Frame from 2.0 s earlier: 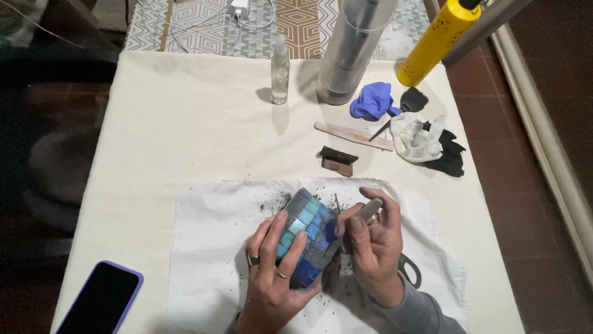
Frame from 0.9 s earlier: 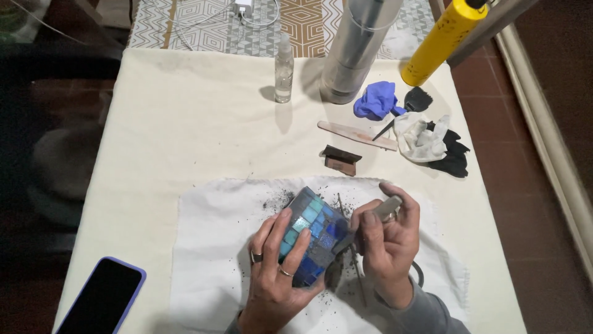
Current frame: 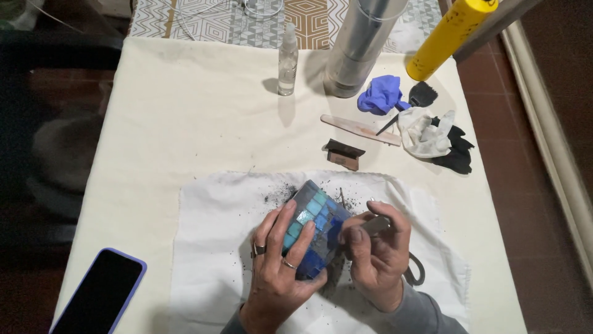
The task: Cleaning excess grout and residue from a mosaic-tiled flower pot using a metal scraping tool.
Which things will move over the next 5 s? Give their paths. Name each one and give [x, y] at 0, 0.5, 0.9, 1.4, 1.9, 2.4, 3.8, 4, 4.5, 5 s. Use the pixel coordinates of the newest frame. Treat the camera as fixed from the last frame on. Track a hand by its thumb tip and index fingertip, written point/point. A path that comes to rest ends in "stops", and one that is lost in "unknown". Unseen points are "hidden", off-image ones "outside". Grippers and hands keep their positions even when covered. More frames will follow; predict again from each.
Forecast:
metal scraping tool: [359, 232] [368, 227] [362, 228] [362, 227] [367, 260] [355, 282] [341, 269] [337, 266] [350, 275] [340, 268]
right hand: [354, 231]/[373, 203] [364, 220]/[385, 193] [355, 224]/[376, 198] [357, 224]/[378, 197] [374, 268]/[395, 249] [357, 304]/[364, 304] [346, 292]/[360, 292] [344, 291]/[354, 290] [355, 298]/[367, 300] [343, 293]/[354, 294]

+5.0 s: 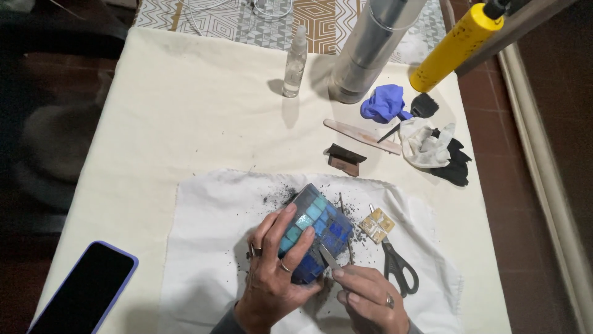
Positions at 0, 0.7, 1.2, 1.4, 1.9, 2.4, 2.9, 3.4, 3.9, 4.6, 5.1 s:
metal scraping tool: [338, 272] [338, 272] [345, 284] [345, 284] [348, 290] [343, 287] [331, 275] [330, 276] [334, 271] [346, 281] [342, 285]
right hand: [339, 296]/[351, 298] [340, 299]/[350, 298] [351, 309]/[363, 311] [349, 310]/[364, 313] [354, 314]/[366, 315] [348, 314]/[362, 315] [337, 300]/[345, 300] [333, 303]/[343, 303] [332, 296]/[341, 294] [349, 304]/[364, 308] [345, 303]/[358, 309]

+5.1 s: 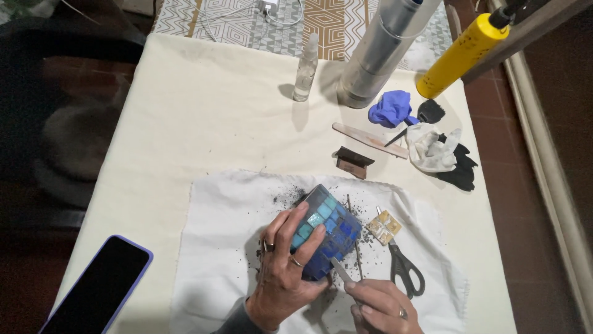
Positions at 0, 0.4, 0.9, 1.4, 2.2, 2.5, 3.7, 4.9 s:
metal scraping tool: [350, 283] [359, 290] [341, 279] [344, 273] [349, 273] [353, 274] [427, 245] [376, 217]
left hand: [333, 265]/[326, 228] [335, 268]/[326, 227] [330, 264]/[326, 227] [329, 266]/[326, 228] [333, 268]/[327, 229] [330, 266]/[327, 229] [342, 278]/[335, 227] [325, 274]/[308, 213]
right hand: [352, 302]/[365, 306] [364, 311]/[374, 313] [342, 304]/[352, 304] [347, 296]/[361, 297] [352, 297]/[367, 298] [357, 297]/[370, 300] [439, 244]/[457, 237] [384, 203]/[385, 178]

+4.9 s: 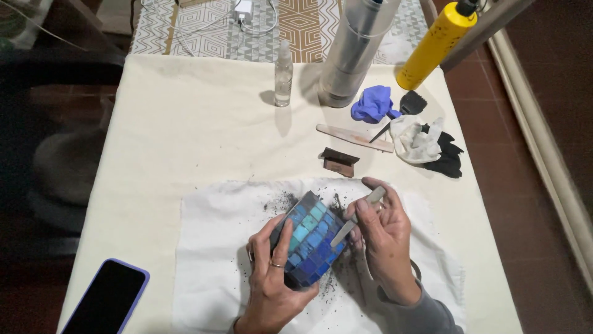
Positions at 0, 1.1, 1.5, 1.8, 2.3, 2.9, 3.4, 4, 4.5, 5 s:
metal scraping tool: [358, 217] [356, 218] [361, 219] [360, 218] [355, 208] [367, 207] [362, 211] [354, 221] [345, 200] [343, 199]
right hand: [363, 202]/[364, 177] [362, 203]/[365, 178] [368, 204]/[370, 179] [365, 206]/[369, 180] [365, 200]/[368, 180] [378, 190]/[375, 172] [370, 193]/[366, 173] [359, 214]/[365, 193] [354, 184]/[348, 162] [349, 183]/[342, 164]

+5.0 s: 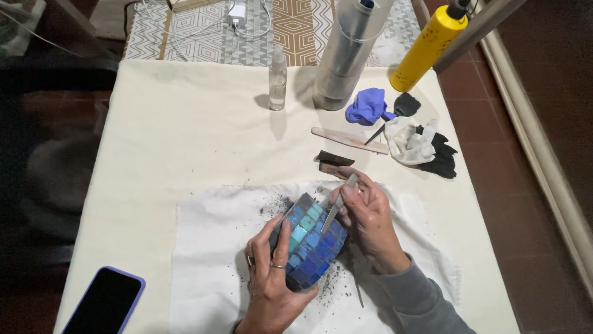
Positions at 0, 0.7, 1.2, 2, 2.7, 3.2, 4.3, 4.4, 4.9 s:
blue mosaic flower pot: [309, 241] [306, 245] [304, 250] [305, 250] [306, 251] [311, 243] [349, 281] [352, 281] [342, 273]
metal scraping tool: [338, 203] [344, 200] [339, 207] [347, 210] [344, 220] [345, 221] [393, 210] [386, 211] [375, 211]
left hand: [313, 283]/[289, 221] [311, 285]/[280, 226] [302, 288]/[269, 234] [304, 288]/[271, 235] [306, 288]/[274, 234] [323, 277]/[279, 218] [352, 318]/[315, 277] [358, 321]/[321, 282] [351, 313]/[309, 255]
right hand: [344, 188]/[337, 168] [349, 187]/[346, 166] [345, 191]/[338, 171] [352, 197]/[352, 175] [347, 208]/[350, 184] [353, 211]/[355, 187] [410, 197]/[409, 178] [397, 203]/[399, 181] [389, 206]/[385, 198]

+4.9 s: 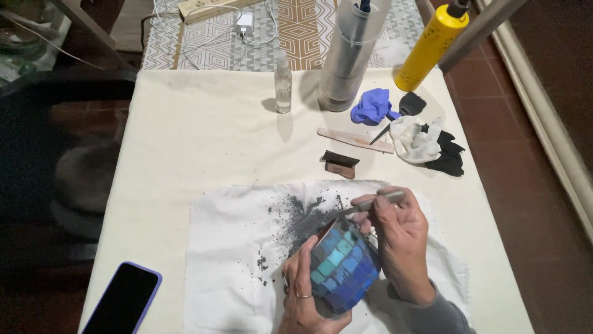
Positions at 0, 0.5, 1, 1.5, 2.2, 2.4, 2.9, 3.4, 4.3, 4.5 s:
metal scraping tool: [370, 205] [364, 215] [361, 218] [360, 216] [363, 221] [359, 223] [358, 224] [356, 222] [361, 224] [350, 222]
right hand: [382, 199]/[379, 193] [367, 202]/[371, 182] [364, 209]/[373, 190] [360, 208]/[369, 192] [363, 212]/[373, 205] [357, 214]/[366, 203] [356, 216]/[365, 206] [353, 214]/[360, 201] [358, 216]/[367, 206] [343, 220]/[353, 206]

